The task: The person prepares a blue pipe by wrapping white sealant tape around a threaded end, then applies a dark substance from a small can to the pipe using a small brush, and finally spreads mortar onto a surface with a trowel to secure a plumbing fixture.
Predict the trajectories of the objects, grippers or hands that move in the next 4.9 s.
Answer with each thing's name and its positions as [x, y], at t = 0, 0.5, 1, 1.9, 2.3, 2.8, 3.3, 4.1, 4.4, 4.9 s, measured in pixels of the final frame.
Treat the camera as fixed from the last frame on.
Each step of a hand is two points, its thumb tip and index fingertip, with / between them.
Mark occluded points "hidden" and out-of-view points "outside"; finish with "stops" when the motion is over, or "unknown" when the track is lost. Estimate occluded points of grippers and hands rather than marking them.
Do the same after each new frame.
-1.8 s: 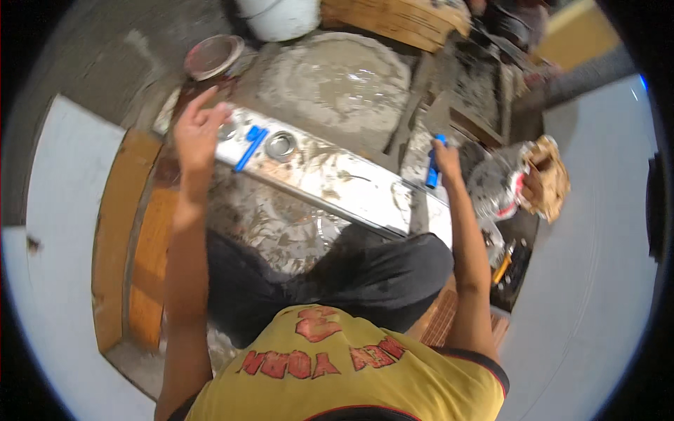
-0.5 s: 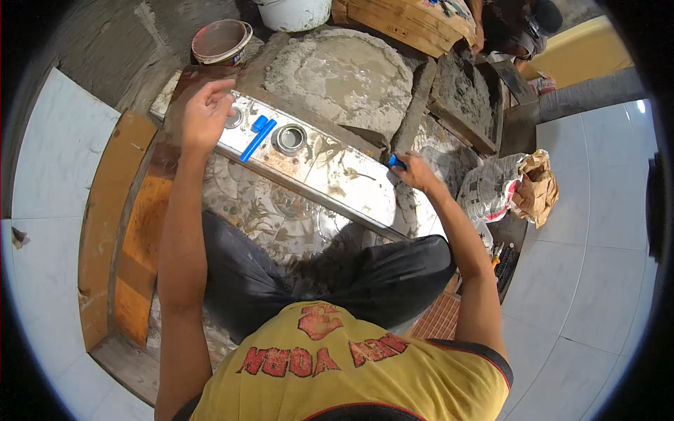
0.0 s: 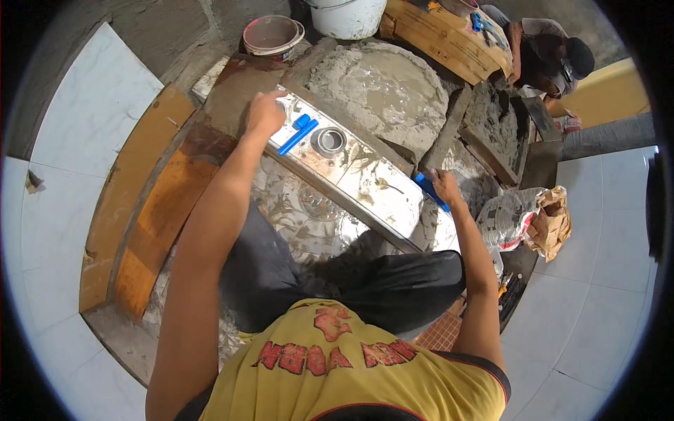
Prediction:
thick blue pipe piece: [432, 192] [450, 193] stops
thin blue PVC pipe: [298, 137] [298, 137] [311, 127] [294, 108] [307, 104] [304, 97] [310, 107] [318, 103] [306, 107] [305, 109]
small blue elbow fitting: [301, 122] [301, 122] [308, 118] [305, 119] [317, 109] [316, 104] [323, 114] [328, 110] [321, 106] [319, 108]
small thin glue brush: [390, 186] [391, 183] [380, 139] [343, 133] [336, 135] [346, 132] [355, 116] [350, 114] [342, 115] [337, 135]
left hand: [283, 100]/[281, 98] [303, 114]/[312, 97] [304, 131]/[302, 120] [298, 118]/[291, 109] [313, 116]/[313, 102] [316, 113]/[315, 97] [320, 117]/[321, 109] [326, 116]/[329, 105] [319, 110]/[322, 98] [316, 111]/[317, 99]
right hand: [430, 168]/[432, 173] [403, 182]/[401, 178] [385, 144]/[383, 138] [345, 136]/[346, 137] [340, 139]/[341, 138] [352, 137]/[354, 130] [366, 117]/[365, 115] [361, 108]/[364, 115] [357, 114]/[362, 122] [341, 142]/[346, 143]

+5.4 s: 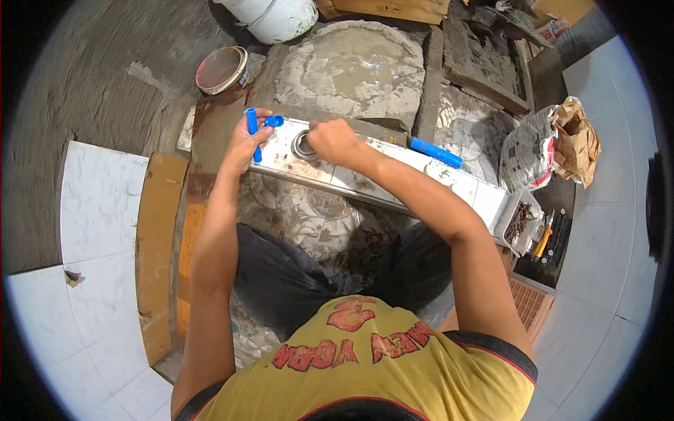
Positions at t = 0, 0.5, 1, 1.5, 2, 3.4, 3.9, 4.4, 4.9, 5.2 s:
thin blue PVC pipe: [254, 133] [256, 133] [258, 128] [263, 134] [256, 138] [279, 132] [279, 129] [280, 128] [283, 130] [280, 124]
small blue elbow fitting: [274, 121] [275, 123] [281, 118] [278, 136] [277, 144] stops
small thin glue brush: [307, 138] [298, 118] [302, 110] [314, 121] [307, 138] [306, 111] [307, 112] [309, 113] [312, 111] [306, 113]
left hand: [272, 126]/[270, 113] [276, 123]/[275, 115] [280, 121]/[279, 110] [276, 136]/[270, 132] [264, 130]/[266, 121] [284, 138]/[283, 127] [284, 137]/[282, 123] [282, 131]/[284, 123] [283, 130]/[286, 123] [277, 121]/[281, 120]
right hand: [317, 141]/[320, 139] [312, 113]/[312, 110] [310, 102]/[318, 104] [317, 113]/[328, 116] [317, 136]/[320, 134] [317, 105]/[317, 105] stops

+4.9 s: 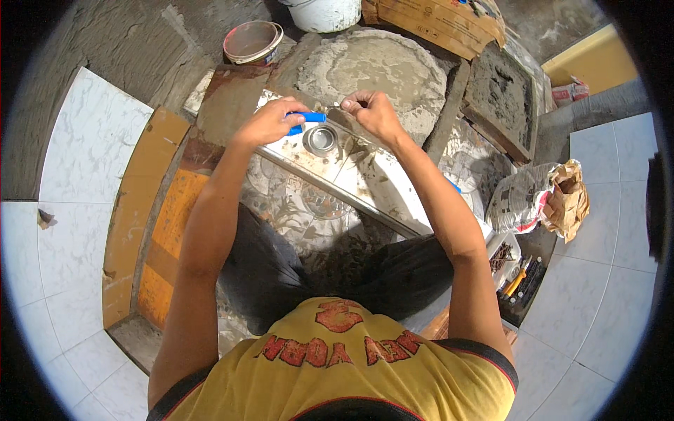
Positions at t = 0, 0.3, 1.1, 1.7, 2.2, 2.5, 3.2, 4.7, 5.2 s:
thin blue PVC pipe: [302, 118] [300, 112] [285, 105] [293, 113] [334, 95] [346, 89] [337, 99] [301, 214] [304, 214]
small blue elbow fitting: [295, 131] [295, 131] [295, 131] [295, 131] [295, 131] [292, 128] [301, 87] [273, 210] [272, 207]
small thin glue brush: [335, 107] [330, 108] [330, 133] [328, 136] hidden hidden hidden hidden hidden
left hand: [302, 118]/[307, 112] [299, 108]/[301, 108] [289, 103]/[290, 108] [301, 106]/[296, 104] [311, 110]/[305, 101] [290, 132]/[290, 119] [290, 89]/[295, 76] [278, 201]/[279, 190] [278, 193]/[278, 185]
right hand: [344, 102]/[344, 104] [342, 105]/[344, 106] [337, 132]/[339, 128] [334, 138]/[338, 133] [336, 113]/[339, 108] [352, 105]/[353, 98] [351, 114]/[349, 103] [322, 225]/[317, 211] [310, 222]/[315, 211]

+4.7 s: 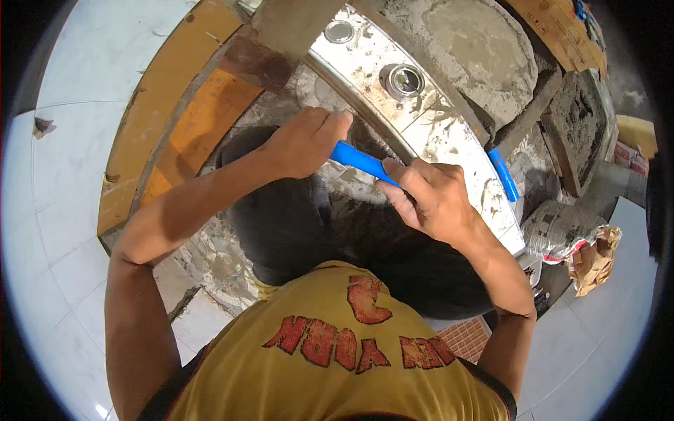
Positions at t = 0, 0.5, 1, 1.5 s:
thin blue PVC pipe: [365, 163] [368, 164] [393, 30] [377, 30]
small blue elbow fitting: [335, 149] [334, 144] [394, 46] [377, 43]
left hand: [339, 138]/[344, 124] [341, 127]/[343, 117] [359, 7]/outside [389, 20]/[394, 3]
right hand: [388, 186]/[390, 169] [377, 178]/[387, 168] [390, 30]/[402, 21] [394, 40]/[398, 32]

